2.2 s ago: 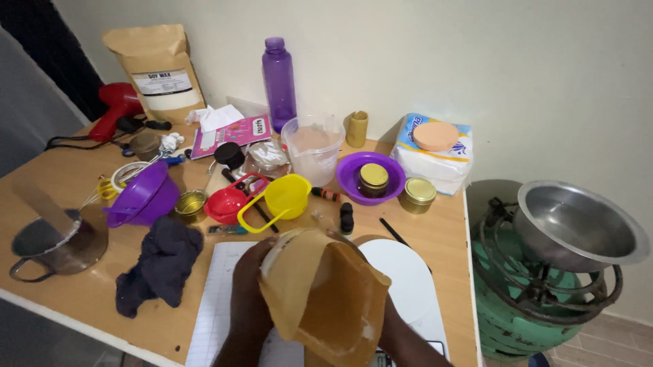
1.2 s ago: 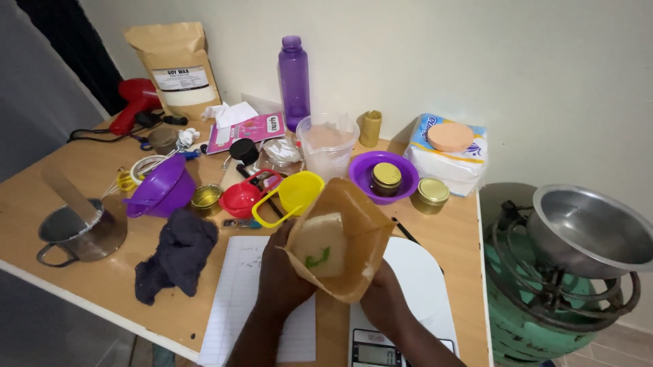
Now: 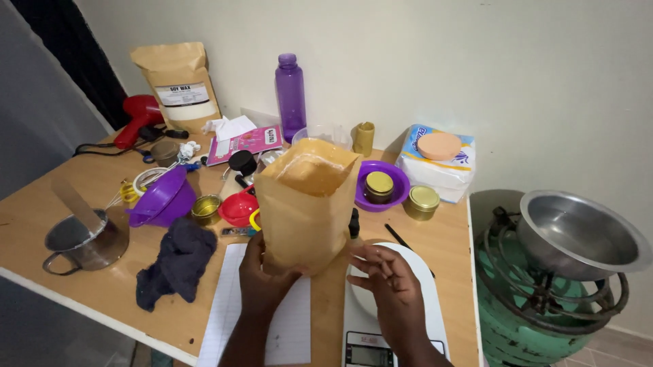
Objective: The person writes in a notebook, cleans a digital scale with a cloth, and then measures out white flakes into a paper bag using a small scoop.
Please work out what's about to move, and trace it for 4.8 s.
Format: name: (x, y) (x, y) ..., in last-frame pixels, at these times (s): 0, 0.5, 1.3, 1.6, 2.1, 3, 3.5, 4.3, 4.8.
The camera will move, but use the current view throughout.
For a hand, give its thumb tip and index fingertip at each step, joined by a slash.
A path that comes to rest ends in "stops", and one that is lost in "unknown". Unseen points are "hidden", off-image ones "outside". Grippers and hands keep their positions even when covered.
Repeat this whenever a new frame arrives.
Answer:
yellow measuring cup: (254, 219) (254, 219) (248, 217) (247, 218) (249, 212) (206, 196) (321, 124) (401, 268) (398, 267)
left hand: (306, 267)/(274, 231) (255, 224)/(252, 233) (248, 217)/(248, 223) (242, 220)/(242, 223) (236, 223)/(234, 224) (164, 253)/(171, 249) (274, 204)/(284, 208) (368, 285)/(375, 288) (347, 281)/(359, 288)
right hand: (373, 267)/(366, 251) (365, 280)/(357, 260) (367, 284)/(359, 260) (370, 286)/(357, 260) (370, 283)/(357, 260) (223, 236)/(215, 248) (360, 171)/(347, 202) (414, 296)/(408, 311) (408, 298)/(401, 314)

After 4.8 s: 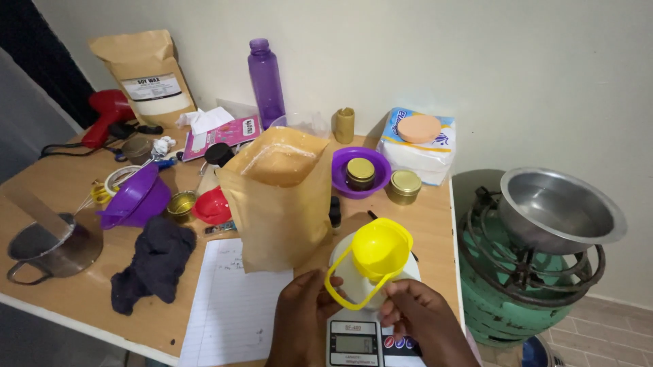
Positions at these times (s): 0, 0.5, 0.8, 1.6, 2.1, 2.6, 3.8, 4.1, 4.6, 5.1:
open brown paper pouch: (279, 202) (279, 202) (279, 202) (279, 202) (279, 202) (279, 202) (279, 202) (279, 202) (279, 197) (297, 209)
left hand: (327, 271)/(339, 277) (312, 284)/(315, 283) (321, 289)/(327, 286) (342, 306)/(337, 298) (341, 309)/(338, 302) (341, 308)/(338, 302) (312, 298)/(318, 313) (295, 276)/(241, 274) (308, 258)/(258, 230) (297, 258)/(251, 237)
right hand: (390, 284)/(384, 300) (443, 317)/(436, 324) (400, 337)/(407, 355) (424, 354)/(417, 345) (412, 357)/(417, 348) (408, 350)/(410, 347) (411, 341)/(423, 357) (423, 348)/(415, 317) (414, 351)/(412, 336) (411, 356)/(415, 342)

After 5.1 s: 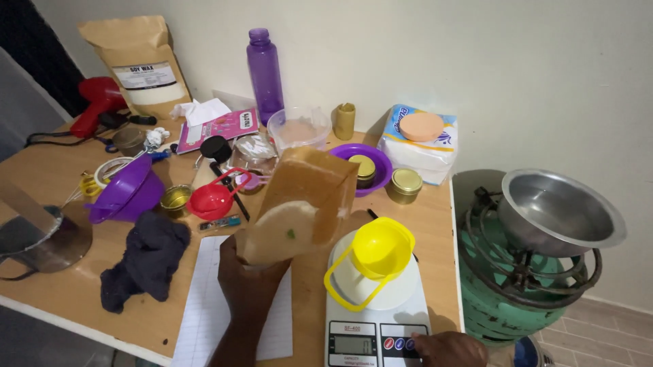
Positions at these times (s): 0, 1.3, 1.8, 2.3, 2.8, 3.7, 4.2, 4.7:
open brown paper pouch: (296, 207) (296, 252) (307, 248) (308, 246) (310, 228) (297, 224) (282, 231) (289, 227)
left hand: (294, 256)/(245, 234) (256, 253)/(237, 246) (270, 259)/(241, 243) (270, 253)/(244, 243) (268, 250)/(245, 238) (278, 250)/(257, 237) (271, 258)/(242, 245) (271, 259)/(236, 244)
right hand: (408, 357)/(411, 342) (302, 254)/(292, 252) (330, 271)/(321, 244) (287, 260)/(246, 252) (292, 246)/(265, 233) (336, 197)/(330, 187) (282, 242)/(272, 238) (318, 214)/(332, 221)

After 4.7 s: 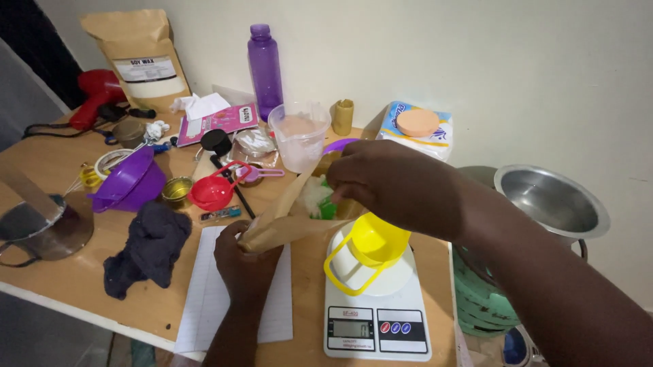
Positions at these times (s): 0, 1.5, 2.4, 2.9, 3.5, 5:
open brown paper pouch: (296, 212) (290, 210) (288, 206) (284, 204) (278, 202) (237, 179)
small green scoop: (326, 205) (317, 199) (309, 190) (309, 183) (316, 152) (389, 238)
left hand: (279, 241)/(246, 226) (277, 235)/(241, 228) (276, 236)/(238, 227) (276, 236)/(237, 229) (277, 237)/(237, 227) (268, 229)/(226, 228)
right hand: (333, 189)/(344, 197) (350, 175)/(339, 179) (351, 167)/(334, 167) (354, 157)/(341, 159) (375, 119)/(368, 127) (428, 250)/(425, 242)

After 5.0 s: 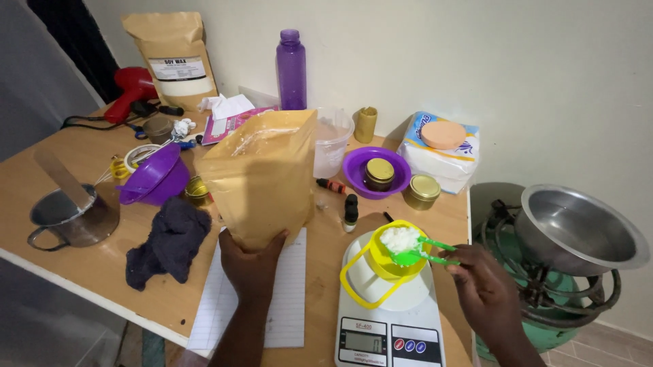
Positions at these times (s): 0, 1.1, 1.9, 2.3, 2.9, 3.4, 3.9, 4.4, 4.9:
left hand: (287, 233)/(246, 228) (270, 234)/(213, 236) (268, 234)/(223, 237) stops
right hand: (451, 268)/(448, 259) (430, 276)/(427, 258) (426, 252)/(421, 244) (419, 232)/(423, 241) (426, 223)/(444, 245) (438, 225)/(433, 238) (439, 223)/(437, 238) (453, 220)/(447, 247) (457, 225)/(450, 253)

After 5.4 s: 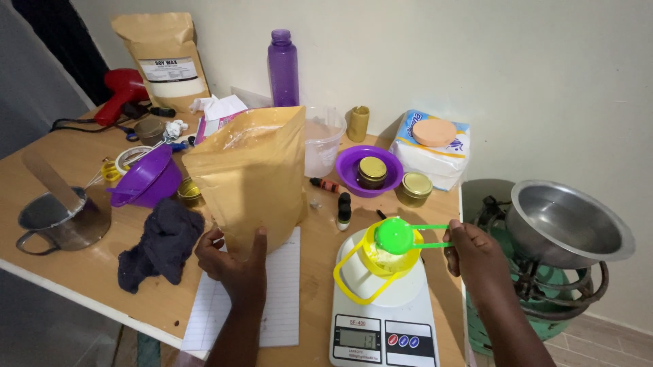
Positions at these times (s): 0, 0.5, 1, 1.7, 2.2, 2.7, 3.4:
left hand: (262, 233)/(219, 234) (283, 252)/(256, 246) (301, 279)/(303, 262) (312, 295)/(336, 273) (313, 296)/(337, 278) stops
right hand: (455, 222)/(446, 246) (453, 229)/(443, 253) (454, 231)/(443, 254) (458, 235)/(447, 256) (459, 237)/(448, 255) (455, 237)/(444, 259) (453, 239)/(442, 258)

